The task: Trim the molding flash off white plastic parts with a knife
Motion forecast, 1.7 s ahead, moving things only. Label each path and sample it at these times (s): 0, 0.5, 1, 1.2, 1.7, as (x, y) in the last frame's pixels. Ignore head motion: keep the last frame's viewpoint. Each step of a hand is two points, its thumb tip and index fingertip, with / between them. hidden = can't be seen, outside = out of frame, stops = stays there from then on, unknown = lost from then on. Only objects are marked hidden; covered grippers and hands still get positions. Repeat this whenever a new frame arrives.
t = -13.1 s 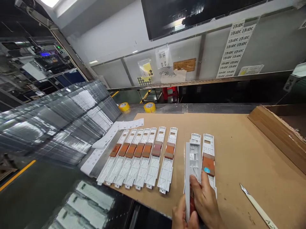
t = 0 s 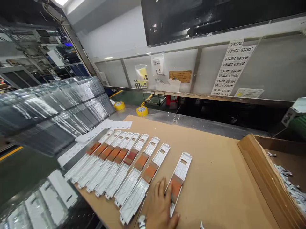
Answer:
cream-handled craft knife: (202, 226) (202, 226) outside outside outside
white plastic strip with square cutouts: hidden hidden outside outside (190, 224)
left hand: (177, 219)/(171, 184) outside/(186, 200) outside/(181, 210) outside/(185, 217) outside/(195, 222)

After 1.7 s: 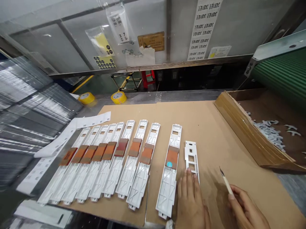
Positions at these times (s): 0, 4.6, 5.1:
cream-handled craft knife: (229, 188) (203, 159) (199, 168)
white plastic strip with square cutouts: (193, 178) (195, 184) (196, 186)
left hand: (205, 201)/(197, 175) (197, 197)/(202, 191) (201, 199)/(202, 192)
right hand: (230, 194)/(227, 188) (205, 160)/(206, 162) (207, 172)/(195, 162)

